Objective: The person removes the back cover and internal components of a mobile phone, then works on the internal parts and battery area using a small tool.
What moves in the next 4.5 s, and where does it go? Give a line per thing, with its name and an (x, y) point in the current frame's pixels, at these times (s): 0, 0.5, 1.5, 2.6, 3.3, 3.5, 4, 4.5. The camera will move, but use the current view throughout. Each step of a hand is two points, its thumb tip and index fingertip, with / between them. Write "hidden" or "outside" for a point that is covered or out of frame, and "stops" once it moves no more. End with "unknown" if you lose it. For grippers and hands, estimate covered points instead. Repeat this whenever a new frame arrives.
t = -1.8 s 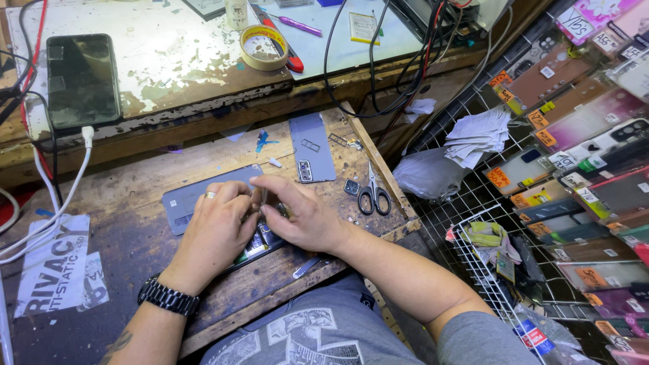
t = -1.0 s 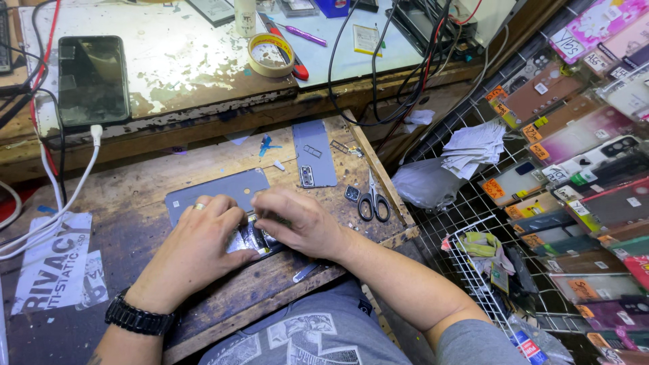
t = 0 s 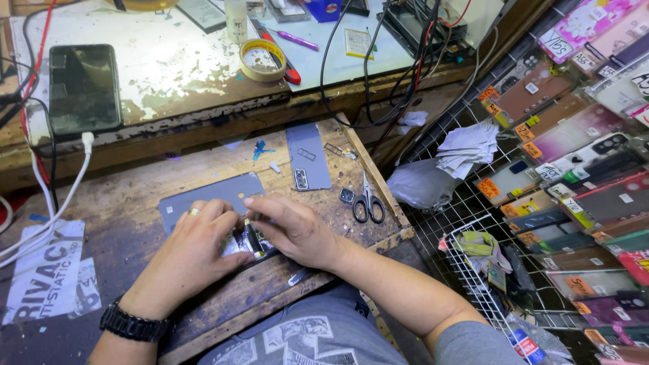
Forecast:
small precision screwdriver: (248, 216) hidden hidden (244, 218) (243, 219) (243, 219) (236, 223) (282, 210)
left hand: (251, 258)/(242, 220) (252, 238)/(252, 220) (254, 224)/(249, 216) (248, 270)/(244, 234) (249, 266)/(243, 234) (251, 266)/(244, 233) (248, 268)/(242, 236) (248, 270)/(245, 230)
right hand: (255, 226)/(246, 200) (252, 219)/(248, 201) (253, 220)/(244, 200) (251, 223)/(275, 216) (254, 229)/(264, 215) (255, 228)/(263, 214) (265, 231)/(258, 223) (282, 214)/(281, 205)

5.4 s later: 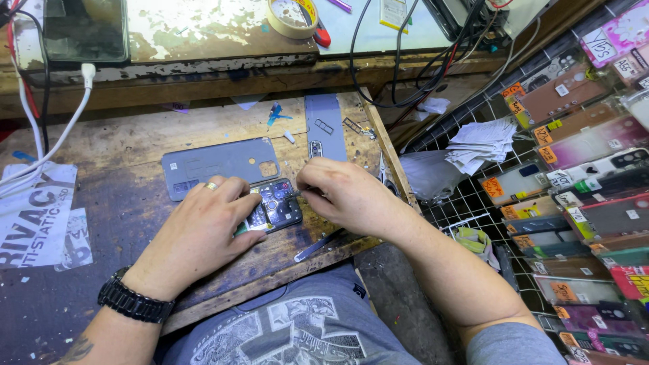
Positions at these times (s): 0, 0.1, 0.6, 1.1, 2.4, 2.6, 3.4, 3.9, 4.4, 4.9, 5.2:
small precision screwdriver: (302, 191) (304, 187) (287, 180) (285, 177) (301, 182) (299, 182) (312, 180) (312, 179) (305, 185) (303, 177) (302, 180)
right hand: (301, 197)/(304, 188) (299, 194)/(309, 186) (291, 196)/(306, 190) (294, 190)/(297, 181) (298, 192)/(294, 159) (294, 193)/(295, 159) (307, 191)/(320, 155) (307, 188)/(316, 157) (296, 192)/(303, 170) (300, 183)/(295, 160) (301, 188)/(294, 164)

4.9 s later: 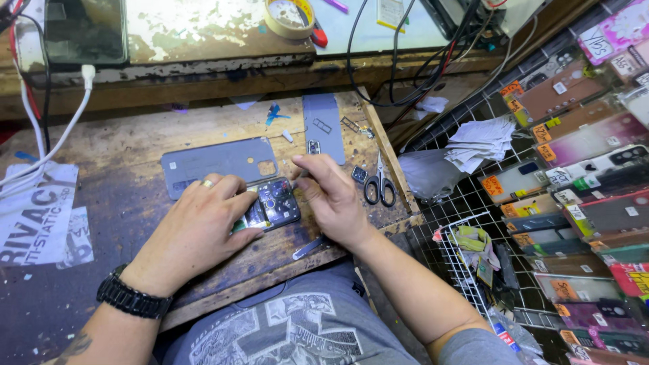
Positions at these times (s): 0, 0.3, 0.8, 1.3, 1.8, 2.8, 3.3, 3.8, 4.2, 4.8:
right hand: (298, 181)/(292, 159) (299, 187)/(291, 162) (301, 185)/(297, 152) (301, 183)/(300, 148) (303, 176)/(311, 142) (287, 179)/(294, 151) (292, 172)/(284, 144) (298, 171)/(287, 146) (299, 168)/(292, 143) (288, 175)/(290, 140)

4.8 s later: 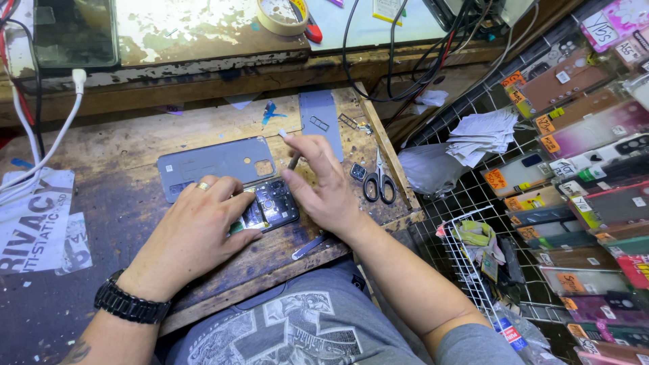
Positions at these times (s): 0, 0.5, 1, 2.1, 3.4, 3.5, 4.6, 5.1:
small precision screwdriver: (293, 162) (304, 161) (290, 176) (277, 187) hidden hidden hidden hidden
right hand: (285, 172)/(286, 137) (301, 171)/(313, 130) (286, 188)/(291, 152) (274, 196)/(276, 169) (271, 196)/(281, 193) (275, 197)/(275, 192) stops

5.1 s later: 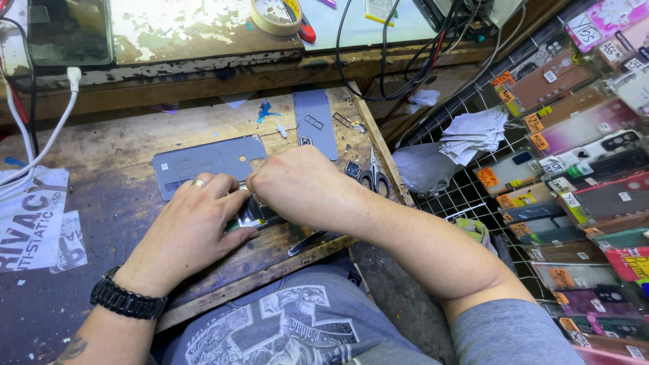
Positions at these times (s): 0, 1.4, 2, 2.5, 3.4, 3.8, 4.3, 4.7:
small precision screwdriver: hidden (264, 177) (261, 176) (256, 180) (268, 184) (268, 191) (270, 187) (299, 171)
left hand: (252, 233)/(246, 199) (255, 233)/(252, 194) stops
right hand: (273, 194)/(273, 192) (274, 200)/(289, 196) (273, 200)/(288, 196) (274, 198)/(281, 193) (266, 193)/(253, 162) (267, 205)/(265, 172) (274, 196)/(269, 168) (293, 184)/(300, 147)

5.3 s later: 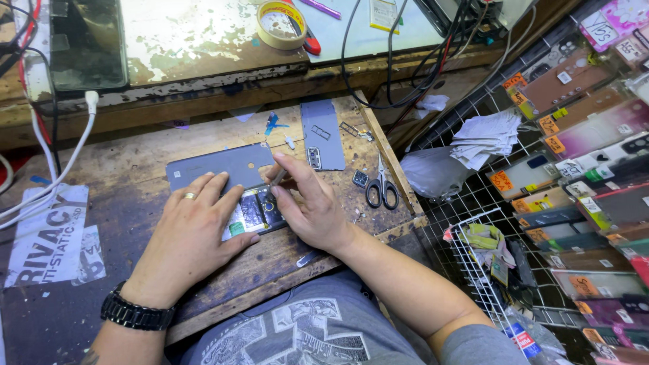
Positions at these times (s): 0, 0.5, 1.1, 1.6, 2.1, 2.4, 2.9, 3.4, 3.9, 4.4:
small precision screwdriver: (278, 177) (277, 179) (266, 187) hidden hidden hidden hidden hidden hidden hidden
left hand: (253, 237)/(236, 186) (252, 237)/(236, 187) (257, 217)/(253, 186) (268, 195)/(269, 185) (262, 201)/(262, 187) (260, 202)/(260, 185) (261, 205)/(257, 198) (256, 214)/(252, 208) (246, 207)/(238, 195) (236, 207)/(232, 203)
right hand: (275, 189)/(276, 151) (275, 193)/(276, 158) (268, 196)/(262, 170) (266, 191)/(258, 171) (260, 193)/(256, 177) (262, 201)/(252, 176) (283, 189)/(284, 179) (254, 198)/(274, 201) (268, 187)/(265, 178) (251, 193)/(259, 190)

